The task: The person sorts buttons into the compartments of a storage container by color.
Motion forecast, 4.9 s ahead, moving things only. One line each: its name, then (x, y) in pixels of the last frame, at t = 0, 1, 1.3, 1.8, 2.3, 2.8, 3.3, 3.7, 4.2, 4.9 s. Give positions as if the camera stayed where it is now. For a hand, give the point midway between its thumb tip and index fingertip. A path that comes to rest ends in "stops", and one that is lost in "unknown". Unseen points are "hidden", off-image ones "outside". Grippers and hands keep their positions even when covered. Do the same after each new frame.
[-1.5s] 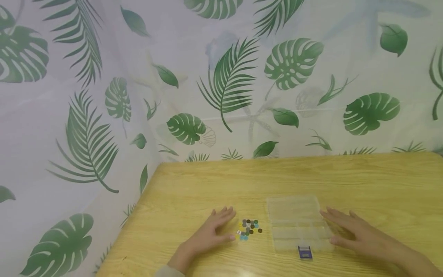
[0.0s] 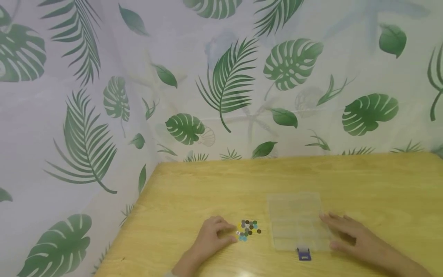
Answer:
small yellow button: (237, 235) (237, 234) (237, 235) (237, 235) (237, 234) (237, 231) (259, 223) (269, 223) (290, 221) (311, 220)
left hand: (243, 227) (244, 229) (244, 230) (244, 230) (243, 229) (243, 224) (263, 219) (271, 218) (290, 216) (310, 214)

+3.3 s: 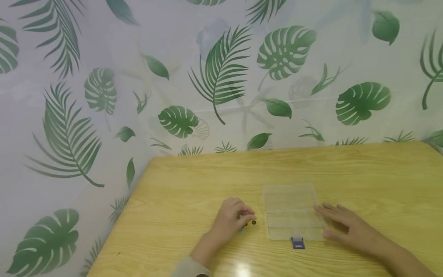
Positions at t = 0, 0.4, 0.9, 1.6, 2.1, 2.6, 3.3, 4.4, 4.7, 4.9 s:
small yellow button: (255, 215) (264, 215) (286, 212) (306, 210) (316, 208) (312, 219) stops
left hand: (258, 211) (266, 209) (285, 206) (305, 204) (313, 201) (306, 203) (278, 202) (239, 205) (241, 209) (240, 210)

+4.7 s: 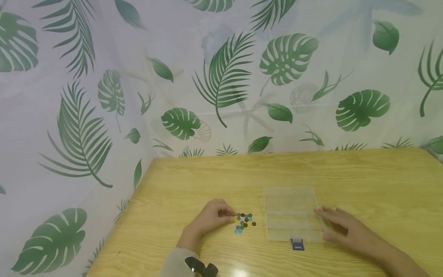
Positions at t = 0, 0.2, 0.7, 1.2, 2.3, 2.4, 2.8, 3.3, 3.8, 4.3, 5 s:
small yellow button: (235, 219) (235, 219) (235, 219) (234, 215) (262, 207) (265, 209) (283, 211) (299, 214) (312, 216) (311, 221) (311, 221)
left hand: (241, 210) (241, 211) (241, 212) (240, 209) (264, 202) (268, 203) (283, 205) (298, 207) (310, 210) (309, 209) (287, 214)

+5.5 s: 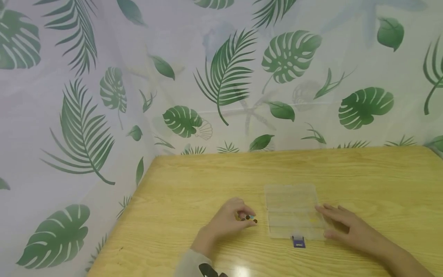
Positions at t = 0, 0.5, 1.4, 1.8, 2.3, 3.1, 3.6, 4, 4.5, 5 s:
small white button: (236, 222) (236, 222) (236, 222) (237, 223) (237, 223) (242, 218) (255, 218) (268, 218) (291, 221) (314, 224)
left hand: (259, 214) (242, 213) (243, 217) (243, 217) (243, 218) (247, 212) (257, 211) (270, 212) (291, 215) (311, 217)

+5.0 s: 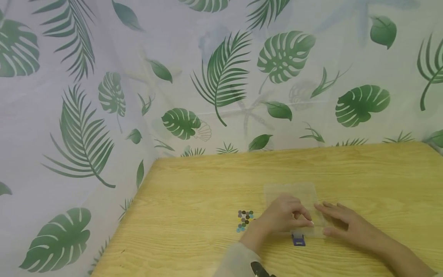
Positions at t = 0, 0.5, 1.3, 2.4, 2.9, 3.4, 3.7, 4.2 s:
small white button: (312, 222) (318, 224) (315, 231) stops
left hand: (309, 216) (314, 217) (300, 218) (250, 203) (246, 208) (246, 212) stops

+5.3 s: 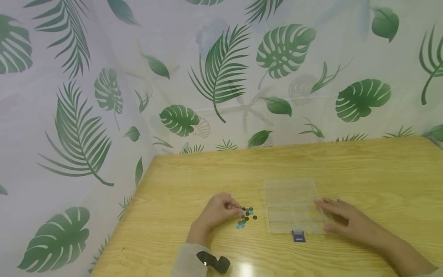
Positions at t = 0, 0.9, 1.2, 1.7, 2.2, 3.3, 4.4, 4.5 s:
small yellow button: (242, 209) (254, 206) (269, 207) (297, 206) (312, 206) (312, 213) stops
left hand: (247, 205) (257, 202) (270, 202) (295, 200) (310, 201) (299, 204) (252, 196) (250, 197)

